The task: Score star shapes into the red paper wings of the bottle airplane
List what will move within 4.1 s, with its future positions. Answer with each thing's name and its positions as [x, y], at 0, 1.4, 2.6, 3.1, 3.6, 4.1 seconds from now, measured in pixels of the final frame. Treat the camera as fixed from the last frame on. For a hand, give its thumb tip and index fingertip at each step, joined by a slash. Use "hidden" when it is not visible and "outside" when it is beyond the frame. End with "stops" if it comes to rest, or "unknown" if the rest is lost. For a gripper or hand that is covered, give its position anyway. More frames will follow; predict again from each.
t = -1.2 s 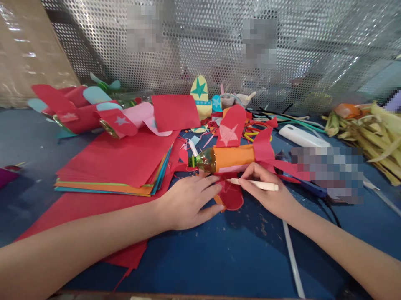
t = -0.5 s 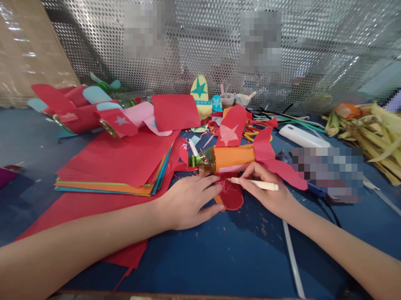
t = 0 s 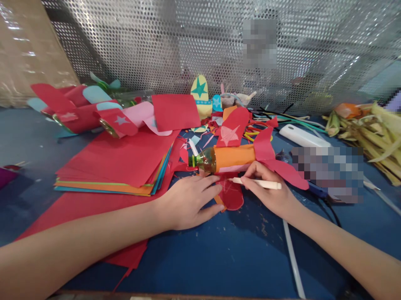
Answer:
cream white pen: [256, 182] [255, 183] [250, 189] stops
right hand: [241, 178]/[249, 182] [241, 177]/[250, 182] [234, 185]/[241, 188] stops

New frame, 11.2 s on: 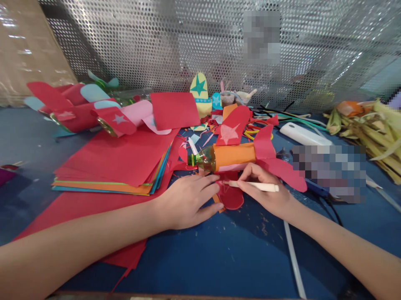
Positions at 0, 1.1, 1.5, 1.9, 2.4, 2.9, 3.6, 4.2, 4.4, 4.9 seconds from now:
cream white pen: [253, 186] [252, 185] [252, 185] [252, 186] [252, 186] [252, 186] [252, 185] [251, 186] [251, 185] [260, 181]
right hand: [237, 182]/[244, 185] [237, 181]/[243, 184] [236, 182]/[244, 185] [236, 182]/[243, 185] [237, 182]/[243, 186] [236, 183]/[243, 186] [237, 181]/[244, 186] [235, 182]/[242, 186] [235, 182]/[243, 185] [250, 168]/[250, 180]

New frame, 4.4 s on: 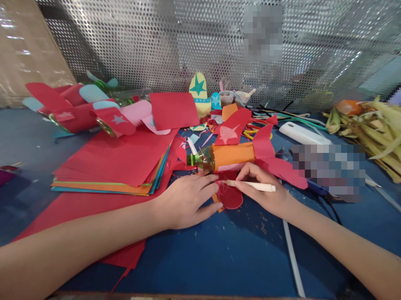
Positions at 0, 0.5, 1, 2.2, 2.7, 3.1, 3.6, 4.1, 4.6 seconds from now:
cream white pen: [250, 185] [259, 181] [260, 184] [255, 187] stops
right hand: [234, 182]/[242, 185] [248, 168]/[249, 180] [242, 177]/[251, 184] [238, 182]/[247, 188] [238, 182]/[247, 187] [238, 183]/[247, 188] [239, 182]/[248, 187] stops

